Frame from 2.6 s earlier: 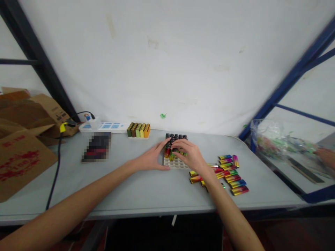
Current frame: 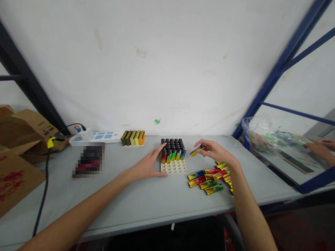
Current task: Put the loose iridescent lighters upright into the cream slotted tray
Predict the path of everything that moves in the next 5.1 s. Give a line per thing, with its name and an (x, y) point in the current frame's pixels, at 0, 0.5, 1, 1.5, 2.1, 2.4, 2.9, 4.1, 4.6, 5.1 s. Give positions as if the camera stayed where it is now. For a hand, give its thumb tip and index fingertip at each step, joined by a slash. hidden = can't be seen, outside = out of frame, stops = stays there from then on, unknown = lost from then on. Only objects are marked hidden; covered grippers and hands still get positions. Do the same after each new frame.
yellow-green iridescent lighter: (195, 151) (184, 157) (177, 156) (175, 158) stops
blue-gold iridescent lighter: (196, 175) (196, 175) (196, 175) (196, 175) (196, 175) (193, 174) (190, 162) (179, 157) stops
pile of iridescent lighters: (215, 179) (215, 179) (215, 179) (215, 179) (215, 179) (215, 179) (215, 179) (215, 179) (215, 179) (223, 176)
right hand: (196, 152)/(195, 150) (180, 155)/(185, 154) (177, 156)/(176, 149) (176, 156)/(174, 154) (203, 175)/(198, 169) (198, 177)/(196, 170) (188, 163)/(186, 159) (180, 156)/(179, 155) (187, 155)/(183, 148) (227, 160)/(225, 155)

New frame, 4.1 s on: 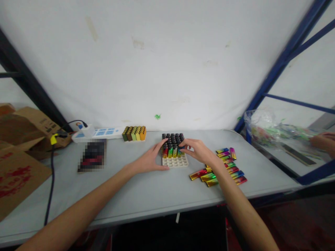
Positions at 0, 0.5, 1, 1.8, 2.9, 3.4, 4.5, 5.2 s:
purple-gold iridescent lighter: hidden hidden hidden hidden (202, 133) (186, 141) (185, 150) (186, 149)
pile of iridescent lighters: (220, 169) (220, 169) (222, 169) (214, 162) (210, 163) stops
right hand: (181, 150)/(179, 149) (187, 148)/(183, 142) (228, 153)/(226, 148) (205, 162)/(206, 148) (200, 133)/(200, 129) (185, 141)/(185, 136) (186, 149)/(186, 147) (186, 149)/(188, 146)

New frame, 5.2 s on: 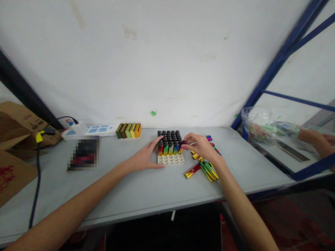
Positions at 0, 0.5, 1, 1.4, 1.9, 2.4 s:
pink-gold iridescent lighter: hidden hidden (204, 141) (203, 141) (202, 141) (195, 135)
right hand: (182, 147)/(184, 143) (186, 145)/(187, 139) (204, 142)/(199, 140) (208, 144)/(201, 137) (203, 143)/(201, 142) (194, 135)/(193, 135)

